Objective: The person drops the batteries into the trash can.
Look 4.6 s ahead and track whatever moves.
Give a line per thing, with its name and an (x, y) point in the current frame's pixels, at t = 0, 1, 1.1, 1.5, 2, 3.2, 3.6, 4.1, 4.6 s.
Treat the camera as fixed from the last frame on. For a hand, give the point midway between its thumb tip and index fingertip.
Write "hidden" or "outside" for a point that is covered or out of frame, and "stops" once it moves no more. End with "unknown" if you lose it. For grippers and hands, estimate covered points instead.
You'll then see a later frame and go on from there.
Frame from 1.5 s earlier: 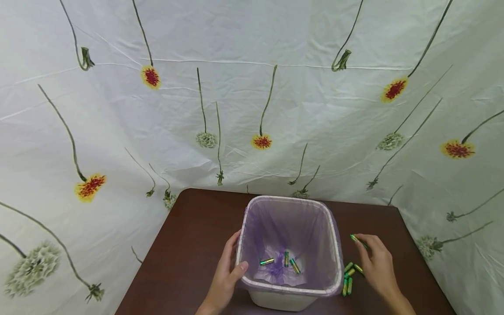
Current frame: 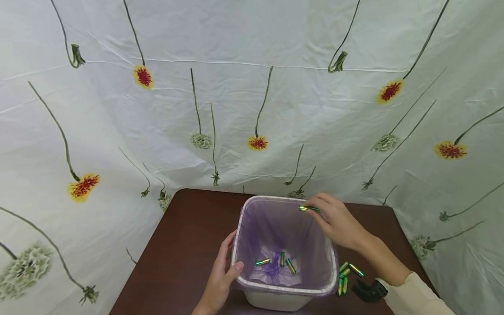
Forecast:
green and gold battery: (309, 208) (269, 271) stops
right hand: (295, 209) (281, 202) (283, 203) (286, 204) (298, 211) (326, 221) (332, 230) (342, 240) (346, 253)

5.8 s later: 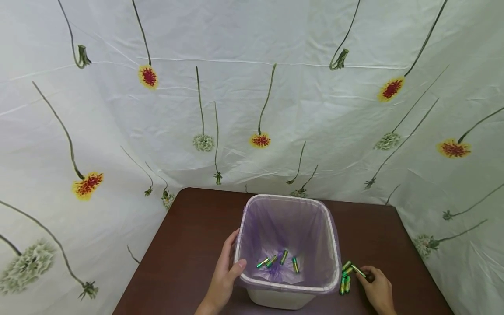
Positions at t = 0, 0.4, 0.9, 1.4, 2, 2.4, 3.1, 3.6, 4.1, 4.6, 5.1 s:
green and gold battery: (359, 271) (361, 270) (365, 269) (370, 268) (370, 254) (370, 249) (362, 233) (348, 217) (330, 205) (310, 202) (287, 267)
right hand: (349, 271) (351, 270) (354, 268) (359, 266) (358, 253) (358, 248) (350, 233) (338, 219) (319, 209) (300, 205) (295, 201)

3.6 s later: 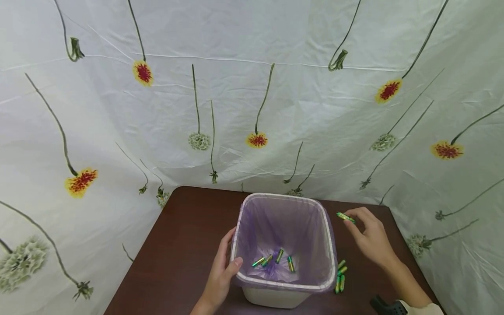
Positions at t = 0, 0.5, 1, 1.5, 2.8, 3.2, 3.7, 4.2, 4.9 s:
green and gold battery: (346, 218) (328, 206) (309, 203) (288, 269) stops
right hand: (334, 219) (315, 209) (297, 205) (292, 201) (323, 208) (334, 215) (338, 229) (334, 245) (332, 266)

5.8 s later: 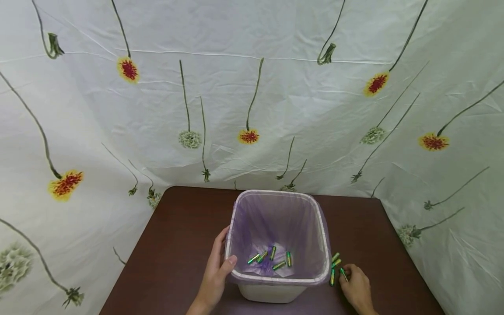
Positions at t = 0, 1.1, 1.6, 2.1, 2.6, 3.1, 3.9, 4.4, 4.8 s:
green and gold battery: (344, 275) (350, 261) (353, 238) (346, 217) (335, 209) (322, 203) (309, 201) (303, 201) (278, 250)
right hand: (332, 271) (337, 257) (340, 236) (333, 216) (321, 208) (308, 203) (292, 200) (285, 201) (285, 199)

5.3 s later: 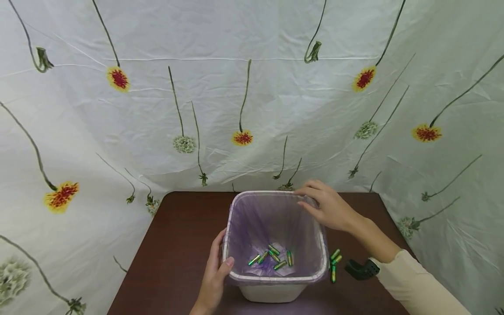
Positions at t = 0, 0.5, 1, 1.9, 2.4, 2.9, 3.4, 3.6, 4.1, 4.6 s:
right hand: (285, 199) (296, 200) (310, 202) (323, 213) (330, 228) (333, 242) (330, 253) (329, 255) (328, 260) (330, 263)

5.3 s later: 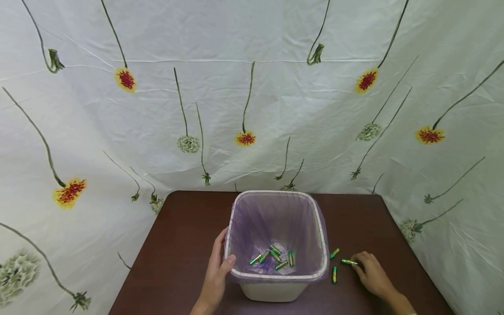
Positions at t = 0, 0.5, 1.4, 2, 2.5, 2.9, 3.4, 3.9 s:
green and gold battery: (350, 262) (352, 252) (349, 232) (350, 219) (338, 208) (324, 202) (302, 199) (289, 200)
right hand: (340, 263) (342, 253) (341, 234) (342, 221) (330, 210) (316, 205) (295, 201) (283, 202)

